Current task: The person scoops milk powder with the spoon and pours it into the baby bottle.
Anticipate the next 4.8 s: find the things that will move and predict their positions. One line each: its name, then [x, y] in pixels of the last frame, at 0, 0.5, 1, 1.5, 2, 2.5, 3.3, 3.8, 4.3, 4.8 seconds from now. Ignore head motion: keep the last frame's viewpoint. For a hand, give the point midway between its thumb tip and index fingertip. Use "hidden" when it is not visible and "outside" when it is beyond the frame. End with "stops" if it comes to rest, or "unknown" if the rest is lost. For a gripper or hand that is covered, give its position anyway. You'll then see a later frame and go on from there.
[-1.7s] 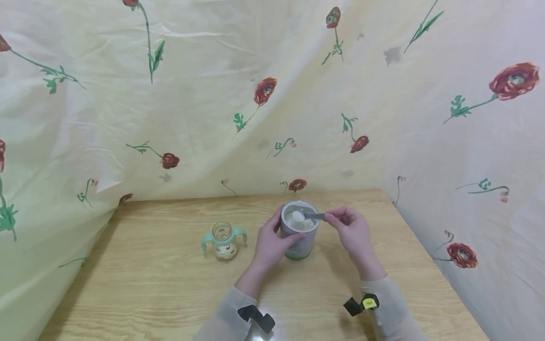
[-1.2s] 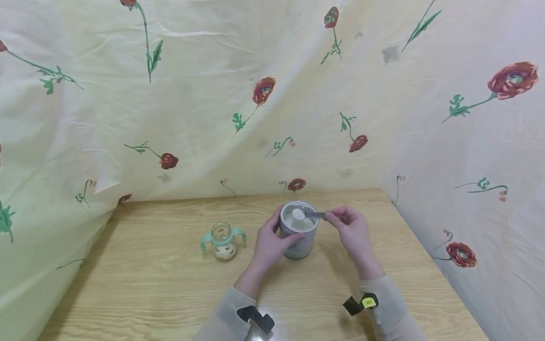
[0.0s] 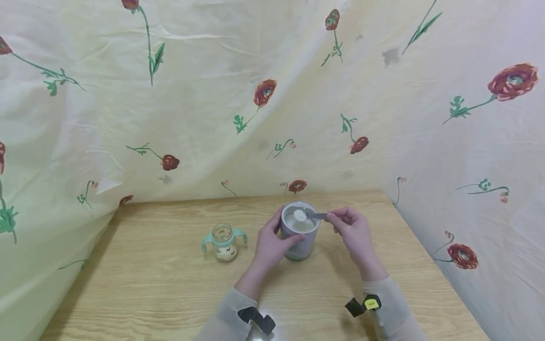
metal measuring spoon: [311, 215] [314, 215] [313, 214] [313, 212] [310, 208] [300, 208] [262, 223] [236, 224] [235, 228] [233, 231]
left hand: [304, 220] [303, 220] [299, 219] [279, 222] [241, 222] [225, 228] [225, 232] [227, 234] stops
right hand: [337, 215] [340, 214] [340, 214] [337, 213] [337, 210] [326, 212] [290, 224] [265, 224] [260, 226] [254, 231]

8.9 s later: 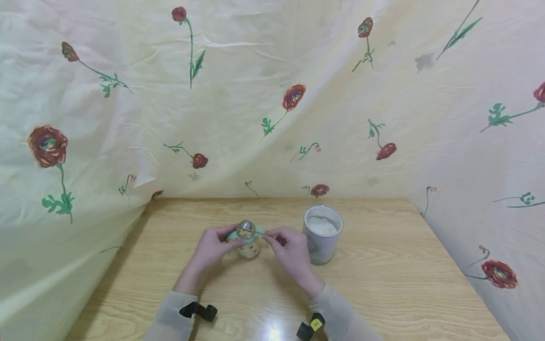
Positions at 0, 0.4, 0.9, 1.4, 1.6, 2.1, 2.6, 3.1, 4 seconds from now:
metal measuring spoon: [256, 231] [256, 231] [256, 231] [257, 231] [257, 230] [258, 227] [265, 220] [289, 210] [325, 211]
right hand: [273, 237] [274, 235] [273, 236] [273, 235] [274, 234] [279, 230] [287, 224] [314, 215] [350, 213]

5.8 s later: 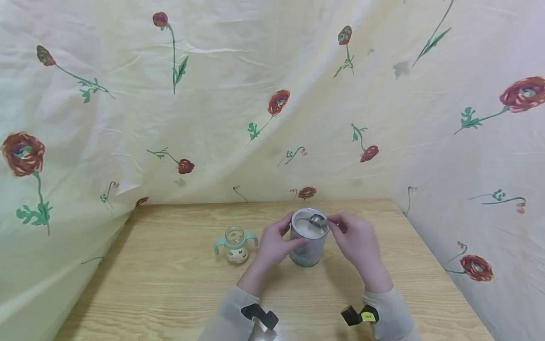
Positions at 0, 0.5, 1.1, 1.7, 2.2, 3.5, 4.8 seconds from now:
metal measuring spoon: [324, 221] [319, 228] [312, 234] [311, 232] [311, 230] [319, 226] [319, 225]
right hand: [337, 222] [331, 229] [323, 232] [323, 229] [329, 224] [343, 224] [346, 224]

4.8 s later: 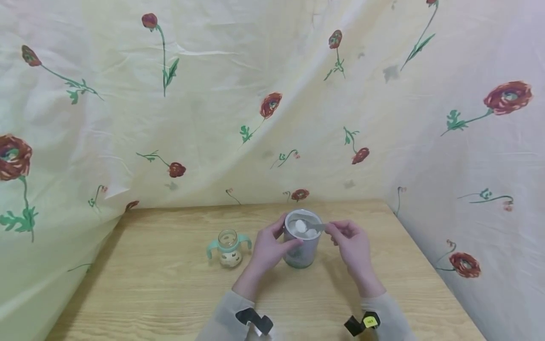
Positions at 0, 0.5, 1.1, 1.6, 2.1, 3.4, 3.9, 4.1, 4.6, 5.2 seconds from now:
metal measuring spoon: [312, 226] [313, 229] [315, 229] [313, 228] [313, 228] [312, 218] [310, 222] [307, 222] [296, 220] [271, 227]
left hand: [304, 226] [305, 229] [306, 229] [305, 228] [305, 227] [280, 225] [257, 227] [247, 228] [231, 235] [234, 241]
right hand: [338, 225] [339, 228] [340, 228] [339, 226] [338, 227] [340, 220] [339, 223] [336, 223] [323, 221] [299, 227]

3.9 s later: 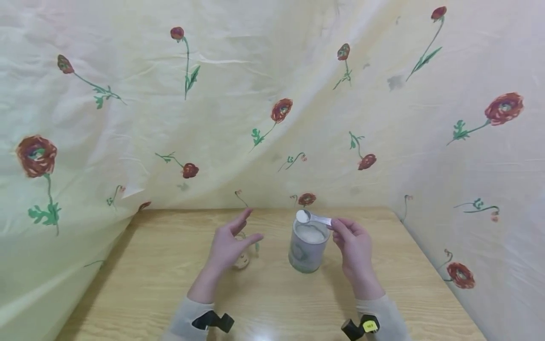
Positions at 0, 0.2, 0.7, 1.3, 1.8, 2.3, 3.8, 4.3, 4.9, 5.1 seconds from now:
metal measuring spoon: [315, 219] [312, 218] [301, 216] [278, 221] [262, 226] [260, 227] [254, 232] stops
left hand: [266, 221] [256, 222] [241, 228] [242, 235] [244, 239] stops
right hand: [342, 221] [339, 221] [327, 218] [305, 222] [288, 225] [285, 227] [278, 233] stops

